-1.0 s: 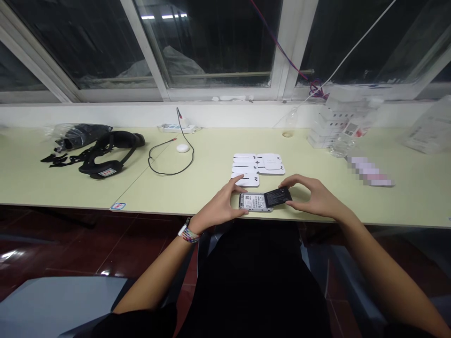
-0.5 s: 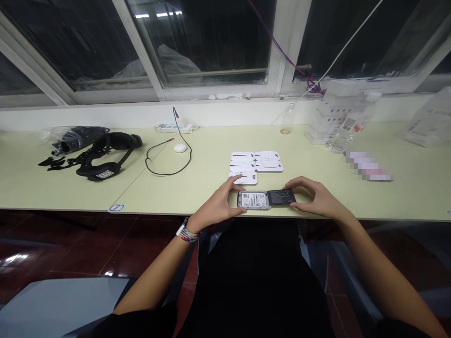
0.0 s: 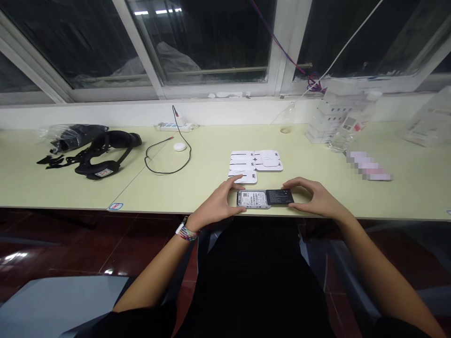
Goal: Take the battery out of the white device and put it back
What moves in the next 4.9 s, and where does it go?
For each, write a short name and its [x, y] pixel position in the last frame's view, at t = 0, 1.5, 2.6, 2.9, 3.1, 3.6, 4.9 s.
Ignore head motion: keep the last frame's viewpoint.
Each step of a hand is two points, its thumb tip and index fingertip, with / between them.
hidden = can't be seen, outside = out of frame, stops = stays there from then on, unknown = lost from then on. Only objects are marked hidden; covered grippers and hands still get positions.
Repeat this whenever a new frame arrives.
flat black battery: [279, 197] [279, 196] [279, 197] [279, 197] [279, 197] [280, 197] [262, 191]
right hand: [288, 203]/[285, 189] [288, 203]/[283, 188] [288, 203]/[283, 188] [288, 203]/[283, 188] [288, 204]/[283, 188] [288, 203]/[283, 188] [262, 196]/[253, 176]

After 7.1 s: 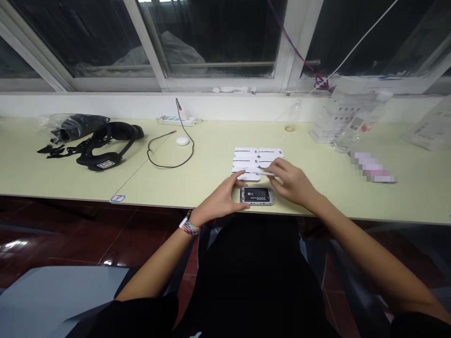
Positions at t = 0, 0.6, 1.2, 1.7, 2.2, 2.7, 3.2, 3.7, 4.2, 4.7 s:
white pocket device with black stripe: [257, 196] [257, 197] [259, 196] [259, 194] [262, 193] [274, 190] [278, 188] [271, 147] stops
white back cover with blue label: [259, 172] [256, 195] [259, 194] [259, 192] [261, 190] hidden hidden hidden hidden hidden
left hand: [249, 206]/[247, 170] [250, 206]/[250, 176] [251, 203]/[254, 193] [244, 196]/[259, 189] [247, 197]/[262, 188] [250, 193]/[255, 179] stops
right hand: [272, 175]/[264, 174] [256, 204]/[250, 193] [270, 203]/[263, 176] [273, 199]/[257, 190] [274, 198]/[259, 188] [281, 190]/[274, 178] [281, 195]/[274, 183] [272, 151]/[267, 145] [270, 148]/[265, 145] [266, 150]/[263, 145]

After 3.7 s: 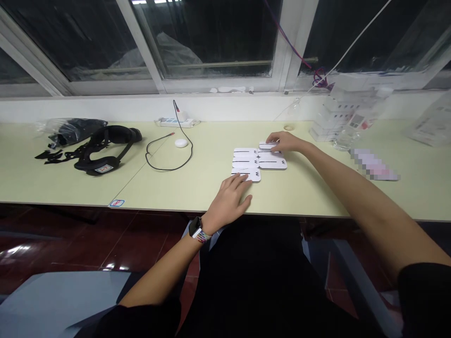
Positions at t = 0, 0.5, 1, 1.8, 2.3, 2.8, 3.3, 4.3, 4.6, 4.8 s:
white pocket device with black stripe: [273, 164] [273, 164] [272, 164] [275, 176] [275, 177] [275, 177] [275, 177] [266, 195] [262, 196] [262, 197]
left hand: [250, 196]/[253, 182] [250, 196]/[254, 182] [250, 196]/[254, 182] [250, 195]/[255, 182] [250, 195]/[254, 182] [250, 195]/[255, 182] [250, 195]/[255, 182] [259, 206]/[265, 180] [257, 206]/[259, 185] [257, 205]/[260, 185]
right hand: [272, 151]/[267, 145] [270, 148]/[265, 145] [266, 149]/[263, 145] [267, 156]/[264, 152] [268, 157]/[264, 153] [268, 157]/[264, 153] [270, 154]/[266, 150] [269, 187]/[266, 192] [278, 196]/[266, 192] [284, 202]/[271, 198]

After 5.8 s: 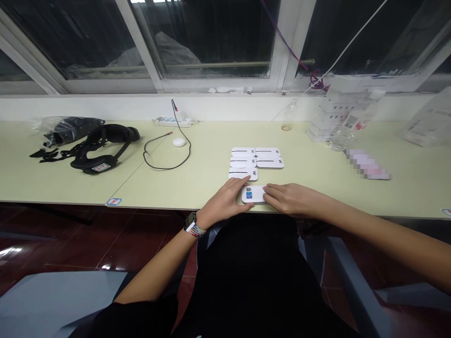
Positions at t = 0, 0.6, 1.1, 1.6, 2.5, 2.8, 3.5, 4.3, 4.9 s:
white back cover with blue label: [259, 193] [259, 194] [258, 194] [261, 177] [245, 164] stops
flat black battery: hidden hidden hidden [259, 193] [259, 193] [258, 193] [259, 195] [260, 188] [281, 191]
left hand: [254, 205]/[255, 176] [253, 205]/[256, 178] [253, 205]/[256, 181] [253, 204]/[246, 164] [253, 204]/[249, 168] [252, 204]/[247, 167] [251, 204]/[240, 162] [251, 203]/[253, 184] [250, 204]/[254, 185]
right hand: [273, 202]/[264, 202] [265, 202]/[258, 189] [266, 201]/[258, 190] [272, 171]/[272, 175] [255, 164]/[254, 162] [258, 192]/[256, 194] [252, 196]/[254, 193] [255, 196]/[251, 189] [293, 195]/[291, 186]

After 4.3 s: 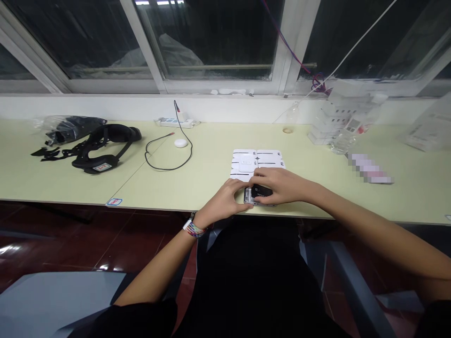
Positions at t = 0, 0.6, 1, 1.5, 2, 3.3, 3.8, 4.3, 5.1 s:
flat black battery: [261, 191] [283, 194] stops
right hand: [257, 198]/[253, 191] [295, 198]/[293, 188] stops

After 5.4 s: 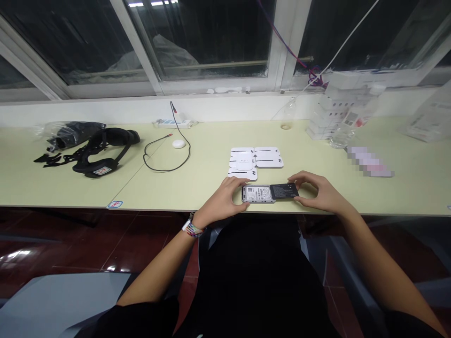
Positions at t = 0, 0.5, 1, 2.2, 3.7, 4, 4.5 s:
white back cover with blue label: [244, 161] [244, 161] [244, 161] [244, 161] [252, 154] [261, 181] [258, 192]
flat black battery: [284, 191] [282, 187] [265, 184] [257, 192] [259, 194] [259, 194] hidden
left hand: [248, 202]/[253, 182] [247, 203]/[252, 182] [248, 203]/[253, 182] [248, 204]/[250, 178] [249, 202]/[251, 178] [249, 202]/[245, 166] [248, 201]/[250, 185]
right hand: [294, 195]/[290, 183] [287, 190]/[285, 177] [265, 191]/[257, 174] [256, 210]/[242, 199] [255, 156]/[245, 151] [260, 179]/[248, 174] [261, 193]/[256, 187]

